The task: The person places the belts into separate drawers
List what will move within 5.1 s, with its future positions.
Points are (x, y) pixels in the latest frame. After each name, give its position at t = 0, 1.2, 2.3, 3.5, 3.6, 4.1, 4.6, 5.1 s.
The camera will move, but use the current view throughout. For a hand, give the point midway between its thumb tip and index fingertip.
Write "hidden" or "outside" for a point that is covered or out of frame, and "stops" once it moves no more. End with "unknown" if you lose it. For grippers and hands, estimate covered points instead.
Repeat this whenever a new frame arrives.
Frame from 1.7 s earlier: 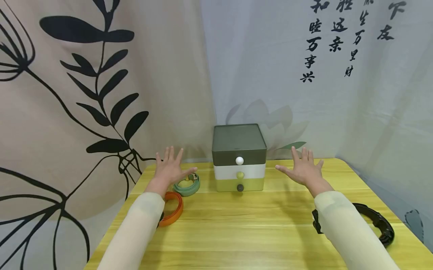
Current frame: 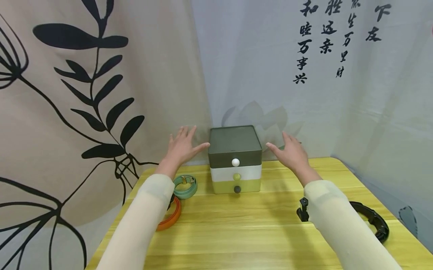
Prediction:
right hand: (272, 137) (255, 133) (247, 145) (236, 159) (235, 160) (233, 163) stops

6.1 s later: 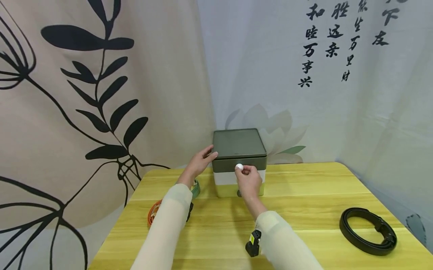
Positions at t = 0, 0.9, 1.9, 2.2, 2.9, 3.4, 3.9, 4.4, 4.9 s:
dark green drawer with white knob: (239, 164) (240, 167) (241, 170) (241, 170) (241, 172) stops
right hand: (235, 168) (236, 172) (237, 178) (237, 180) (238, 182) (238, 184) (238, 186) stops

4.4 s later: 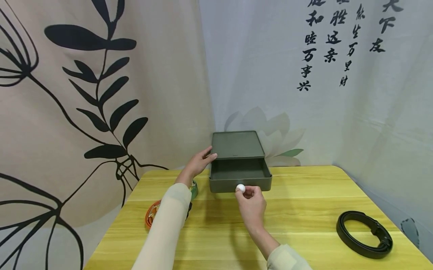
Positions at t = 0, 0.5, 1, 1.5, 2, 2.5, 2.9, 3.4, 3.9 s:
right hand: (236, 189) (236, 190) (240, 186) (251, 181) (269, 175) (282, 174) (289, 174) (301, 175) (315, 179)

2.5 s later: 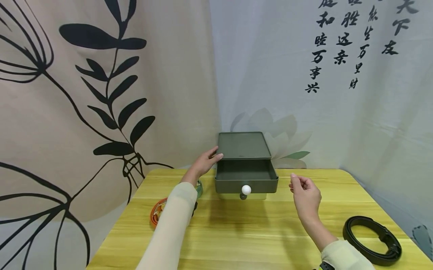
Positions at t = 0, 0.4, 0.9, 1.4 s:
right hand: (288, 176) (296, 176) (307, 177) (322, 182)

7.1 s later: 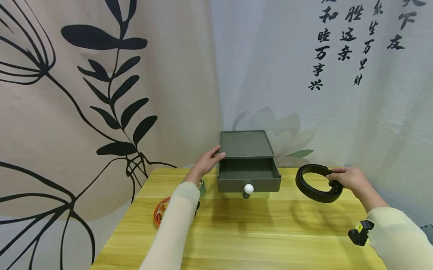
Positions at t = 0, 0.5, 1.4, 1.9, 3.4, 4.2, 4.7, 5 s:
coiled black belt: (319, 183) (315, 172) (300, 159) (286, 157) (254, 172) (248, 171) (245, 169) (245, 169)
right hand: (325, 173) (320, 163) (304, 149) (290, 147) (259, 163) (256, 165) stops

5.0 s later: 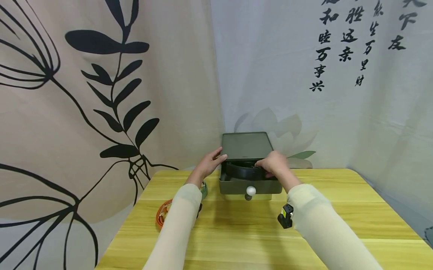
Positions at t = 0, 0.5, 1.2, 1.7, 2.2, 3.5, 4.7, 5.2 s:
right hand: (255, 167) (255, 164) (255, 158) (255, 155) (255, 155) (250, 179) (245, 185) (244, 181)

